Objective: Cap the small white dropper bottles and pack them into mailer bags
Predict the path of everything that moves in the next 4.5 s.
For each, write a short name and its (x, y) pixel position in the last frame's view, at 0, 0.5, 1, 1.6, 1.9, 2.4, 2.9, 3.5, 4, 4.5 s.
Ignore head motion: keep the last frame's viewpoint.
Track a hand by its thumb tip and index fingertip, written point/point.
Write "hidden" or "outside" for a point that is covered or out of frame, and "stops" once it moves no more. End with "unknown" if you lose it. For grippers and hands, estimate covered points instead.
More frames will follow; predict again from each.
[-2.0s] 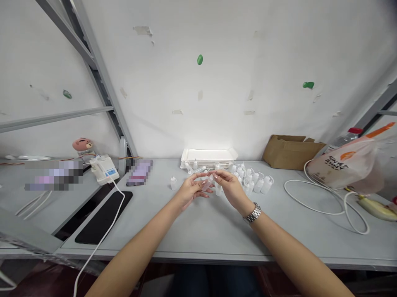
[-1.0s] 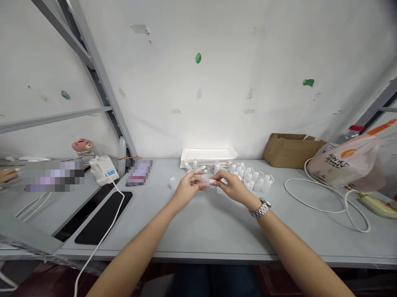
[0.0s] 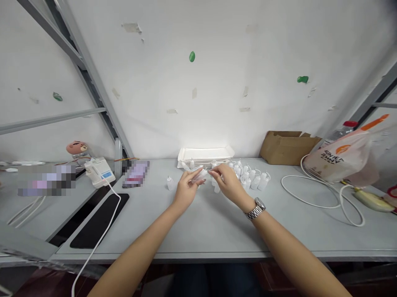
small white dropper bottle: (200, 176) (192, 172) (194, 174) (202, 178) stops
left hand: (203, 179)/(203, 168) (194, 173)/(192, 167) (196, 175)/(195, 169) (207, 184)/(206, 173) stops
right hand: (212, 171)/(211, 176) (217, 168)/(212, 163) (213, 172)/(211, 174) (217, 168)/(217, 173) stops

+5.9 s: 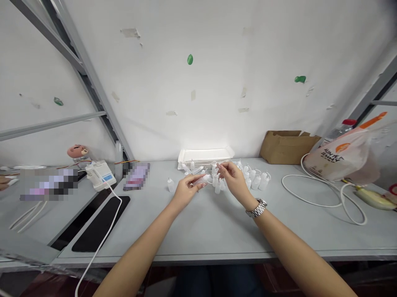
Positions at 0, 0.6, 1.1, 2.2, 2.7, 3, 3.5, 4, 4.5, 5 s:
small white dropper bottle: (203, 178) (204, 179) (201, 181) (195, 185) (197, 184) (197, 185) (196, 189) stops
white bubble mailer: (206, 153) (206, 153) (206, 153) (206, 153) (206, 153) (206, 153) (234, 124) (182, 225) (184, 218) (185, 222)
left hand: (207, 184)/(206, 175) (206, 185)/(206, 177) (204, 185)/(203, 179) (203, 190)/(194, 183) (202, 185)/(198, 178) (201, 185)/(200, 178) (205, 192)/(209, 183) (209, 235)/(192, 196) (210, 242)/(199, 198) (214, 238)/(200, 201)
right hand: (218, 165)/(218, 170) (214, 171)/(216, 177) (215, 170)/(214, 172) (224, 165)/(220, 163) (234, 150)/(236, 152) (230, 153)/(234, 155) (279, 136)/(277, 146) (231, 222)/(236, 237) (247, 180)/(244, 177) (253, 189)/(250, 190)

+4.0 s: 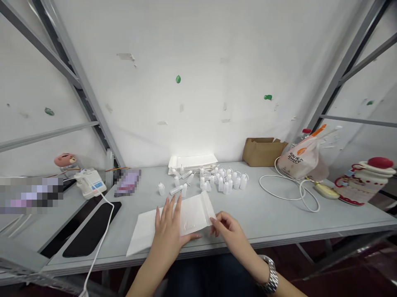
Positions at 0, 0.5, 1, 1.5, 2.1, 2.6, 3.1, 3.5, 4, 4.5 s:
small white dropper bottle: (226, 188) (227, 187) (224, 190) (226, 198) (214, 208) (212, 207) (210, 212) hidden hidden hidden
small white dropper bottle: (221, 186) (221, 186) (220, 185) (225, 192) (225, 193) (225, 193) (225, 193) (225, 193) (220, 197) (217, 199)
left hand: (196, 230)/(181, 196) (197, 236)/(188, 199) (200, 232)/(189, 202) (200, 233)/(190, 201) (202, 234)/(189, 201) (200, 230)/(193, 202) stops
right hand: (212, 214)/(217, 227) (228, 181)/(226, 178) (230, 187)/(228, 188) (237, 192)/(236, 194) (220, 199)/(224, 206) (223, 204)/(224, 209) (214, 207)/(218, 214) (208, 209)/(204, 215) (227, 199)/(219, 198) (215, 203)/(214, 196)

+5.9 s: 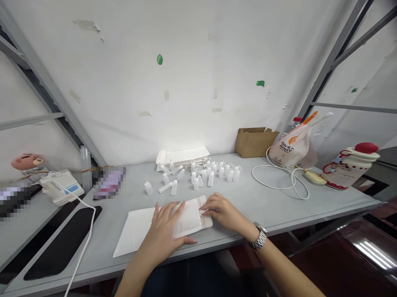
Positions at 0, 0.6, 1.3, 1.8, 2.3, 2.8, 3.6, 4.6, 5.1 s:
white bubble mailer: (163, 225) (163, 223) (168, 223) (170, 222) (177, 218) (174, 216) (174, 217) (175, 220) (172, 222)
small white dropper bottle: (196, 184) (196, 184) (196, 184) (196, 184) (196, 184) (196, 182) (208, 196) hidden hidden
left hand: (192, 237)/(186, 202) (190, 242)/(185, 201) (140, 218)/(134, 203) (132, 214)/(136, 204) (156, 211)/(147, 199) (197, 228)/(185, 195) (199, 226)/(188, 196) (200, 224)/(191, 199) (196, 223)/(192, 200)
right hand: (203, 213)/(198, 211) (200, 219)/(197, 220) (203, 211)/(201, 212) (204, 211)/(200, 220) (208, 212)/(202, 219) (196, 176)/(196, 173) (211, 193)/(214, 198) (212, 213)/(211, 219) (208, 208)/(206, 211)

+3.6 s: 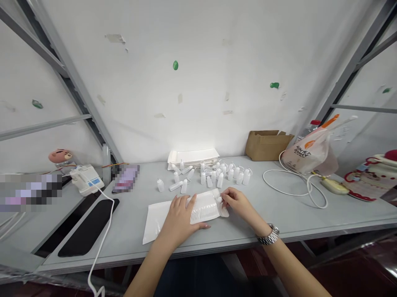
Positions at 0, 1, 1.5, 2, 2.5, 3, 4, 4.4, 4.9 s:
white bubble mailer: (185, 214) (187, 216) (184, 218) (203, 185) (203, 210) (210, 216) (249, 166) stops
looped white cable: (296, 186) (296, 186) (296, 186) (296, 186) (296, 186) (296, 186) (296, 186) (300, 181) (309, 186)
left hand: (208, 226)/(197, 196) (209, 224)/(201, 199) (205, 222)/(201, 200) (210, 193)/(187, 166) (199, 191)/(199, 190) (204, 199)/(204, 199) (191, 204)/(187, 193) stops
right hand: (221, 194)/(224, 199) (221, 215)/(220, 220) (217, 209)/(215, 211) (208, 174)/(205, 168) (214, 170)/(207, 169) (221, 177)/(220, 182) (265, 179)/(256, 176) (273, 186)/(276, 187) (313, 192)/(320, 197)

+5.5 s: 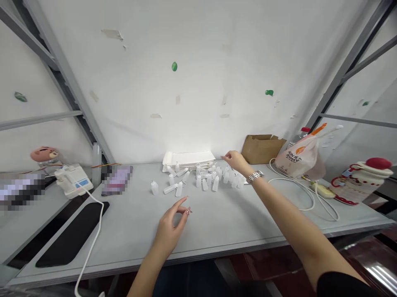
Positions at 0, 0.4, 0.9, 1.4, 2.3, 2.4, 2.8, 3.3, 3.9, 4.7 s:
white bubble mailer: (189, 158) (189, 158) (191, 145) (199, 179) (198, 194) stops
left hand: (187, 212)/(187, 198) (188, 212)/(189, 199) (187, 211)/(188, 198) (107, 227)/(76, 223) (98, 228)/(68, 220) (96, 229)/(63, 221) (95, 230)/(58, 225) (94, 230)/(57, 224) (106, 214)/(71, 213) (107, 207)/(72, 208)
right hand: (222, 157)/(226, 161) (207, 159)/(212, 159) (211, 141)/(218, 143) (234, 193)/(240, 192) (232, 204)/(237, 204) stops

